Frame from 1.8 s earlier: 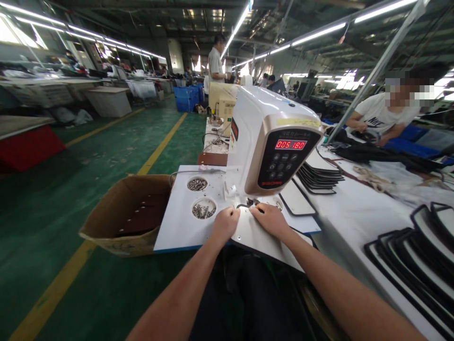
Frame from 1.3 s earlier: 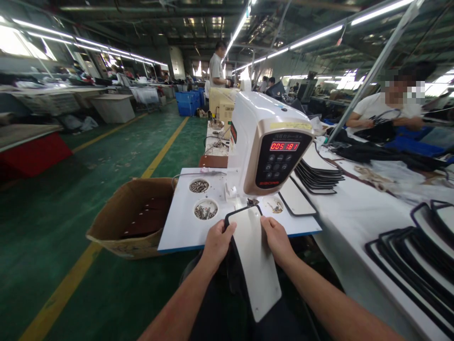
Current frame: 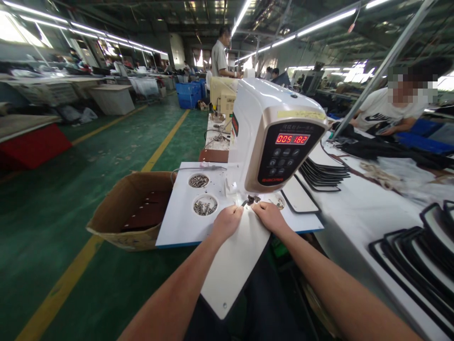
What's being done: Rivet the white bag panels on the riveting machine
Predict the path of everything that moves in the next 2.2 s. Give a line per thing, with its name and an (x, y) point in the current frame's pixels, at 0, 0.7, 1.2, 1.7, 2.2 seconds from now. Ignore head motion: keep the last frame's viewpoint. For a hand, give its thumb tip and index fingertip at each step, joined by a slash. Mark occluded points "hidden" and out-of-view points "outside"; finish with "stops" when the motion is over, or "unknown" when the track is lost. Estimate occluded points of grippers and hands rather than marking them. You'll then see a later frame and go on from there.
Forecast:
white bag panel with black trim: (236, 258) (261, 248) (268, 244) (265, 243) (230, 269)
left hand: (242, 207)/(237, 219) (244, 239)/(244, 236) (244, 208)/(239, 221) (242, 204)/(235, 215) (235, 229)/(233, 240)
right hand: (253, 204)/(259, 216) (258, 235)/(255, 235) (255, 210)/(260, 220) (253, 205)/(261, 217) (264, 234)/(267, 223)

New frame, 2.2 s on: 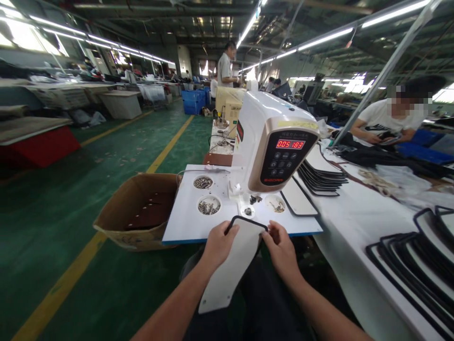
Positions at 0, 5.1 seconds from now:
white bag panel with black trim: (233, 263) outside
white bag panel with black trim: (297, 200) (291, 187)
right hand: (265, 231)/(268, 222) (306, 205)/(314, 209)

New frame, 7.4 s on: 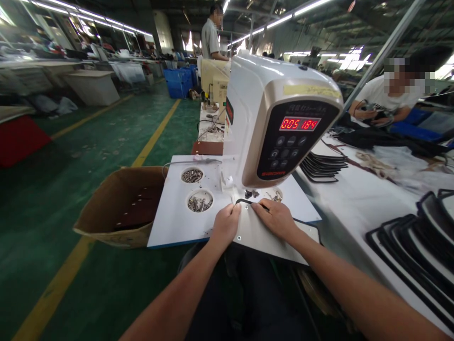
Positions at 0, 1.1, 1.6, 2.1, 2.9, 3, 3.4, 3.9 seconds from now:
white bag panel with black trim: (268, 237) (232, 272) (235, 249) (232, 254) (269, 249) (265, 249) (264, 235) (263, 238)
left hand: (240, 205)/(237, 219) (238, 229)/(237, 238) (240, 208)/(237, 220) (239, 204)/(235, 217) (237, 231)/(235, 233) (238, 226)/(235, 232) (238, 201)/(234, 214) (238, 198)/(232, 211)
right hand: (255, 204)/(259, 212) (264, 234)/(263, 227) (253, 200)/(258, 212) (250, 197)/(255, 210) (263, 229)/(259, 229) (259, 227)/(257, 227) (252, 201)/(256, 210) (251, 198)/(258, 210)

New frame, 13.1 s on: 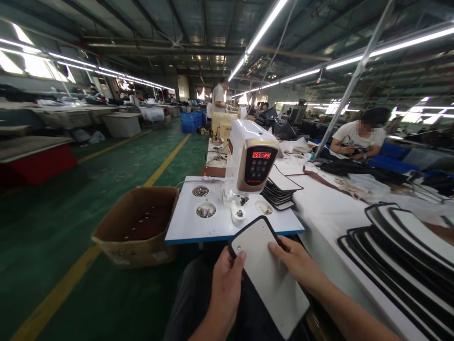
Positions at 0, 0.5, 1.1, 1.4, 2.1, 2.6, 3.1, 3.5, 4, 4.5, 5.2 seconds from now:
white bag panel with black trim: (268, 273) (263, 254) (258, 229) (256, 232) (233, 247) (232, 245) (233, 240) (250, 242) (256, 237) (255, 235) (233, 250)
left hand: (245, 254)/(244, 244) (239, 229)/(240, 235) (236, 207)/(232, 217) (236, 208)/(232, 217) (241, 216)/(239, 226) (236, 209)/(234, 220) (231, 221)/(226, 229) (241, 231)/(240, 231) (238, 211)/(236, 222) (236, 208)/(234, 217) (240, 215)/(239, 225)
right hand: (274, 240)/(267, 237) (253, 227)/(256, 235) (246, 206)/(250, 214) (246, 207)/(253, 217) (248, 216)/(248, 220) (246, 206)/(251, 214) (254, 204)/(256, 215) (249, 228)/(246, 228) (246, 214)/(249, 219) (245, 207)/(252, 217) (247, 215)/(248, 218)

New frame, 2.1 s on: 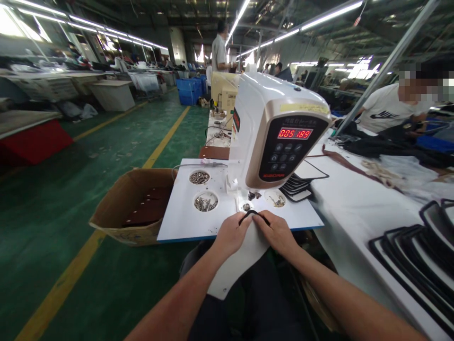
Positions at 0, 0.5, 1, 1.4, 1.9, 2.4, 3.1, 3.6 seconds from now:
white bag panel with black trim: (239, 256) (237, 249) (239, 243) (261, 252) (268, 242) (266, 237) (238, 259) (240, 248)
left hand: (249, 216)/(247, 227) (242, 203)/(239, 216) (236, 221)/(230, 230) (250, 237)/(248, 234) (246, 209)/(242, 221) (242, 202)/(239, 214) (249, 215)/(246, 225) (242, 202)/(239, 214)
right hand: (258, 216)/(257, 219) (254, 199)/(260, 210) (265, 198)/(267, 210) (260, 233)/(256, 230) (256, 212)/(258, 216) (254, 201)/(262, 213) (257, 214)/(257, 215) (254, 199)/(255, 207)

